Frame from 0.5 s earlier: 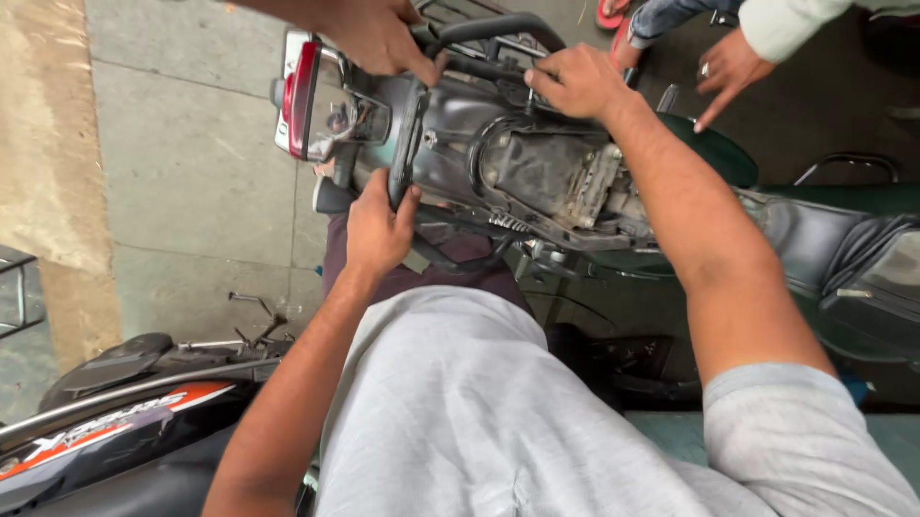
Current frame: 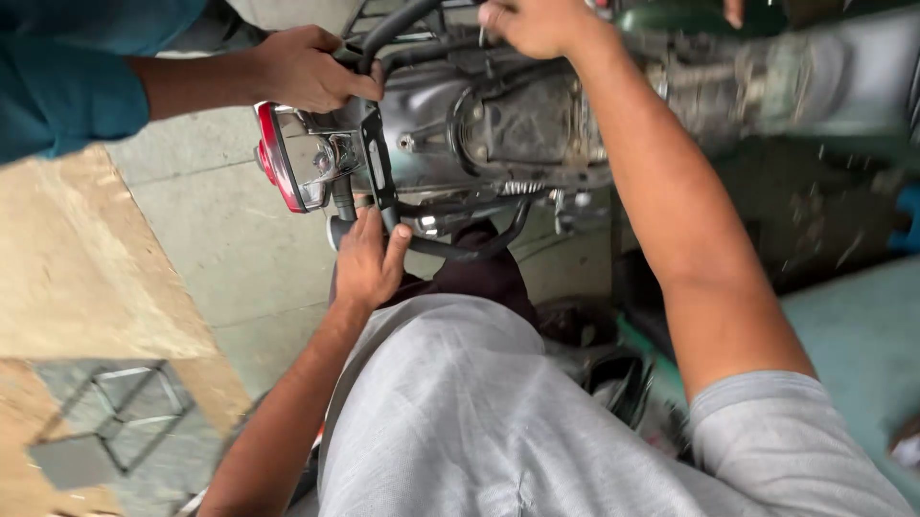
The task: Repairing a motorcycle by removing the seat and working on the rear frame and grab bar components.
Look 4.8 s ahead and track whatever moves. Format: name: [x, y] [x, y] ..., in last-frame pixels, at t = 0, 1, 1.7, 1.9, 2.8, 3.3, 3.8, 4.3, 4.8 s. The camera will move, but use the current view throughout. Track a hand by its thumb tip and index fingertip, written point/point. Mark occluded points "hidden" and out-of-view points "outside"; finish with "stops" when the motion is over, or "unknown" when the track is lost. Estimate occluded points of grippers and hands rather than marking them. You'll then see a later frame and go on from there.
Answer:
black tubular grab bar with carrier plate: [377, 155] [367, 141] [364, 144] stops
small silver bolt: [482, 34] [504, 224] stops
left hand: [404, 229]/[384, 215] [515, 212]/[499, 220] [516, 218]/[500, 223] [514, 220]/[501, 223] [510, 215]/[499, 223] [513, 215]/[502, 222] stops
right hand: [489, 27]/[503, 20] [504, 245]/[504, 231] [510, 254]/[509, 243] [525, 259]/[498, 241] [522, 253]/[495, 237] [508, 254]/[503, 259] [517, 254]/[504, 243] [511, 254]/[486, 244] [515, 250]/[514, 243]

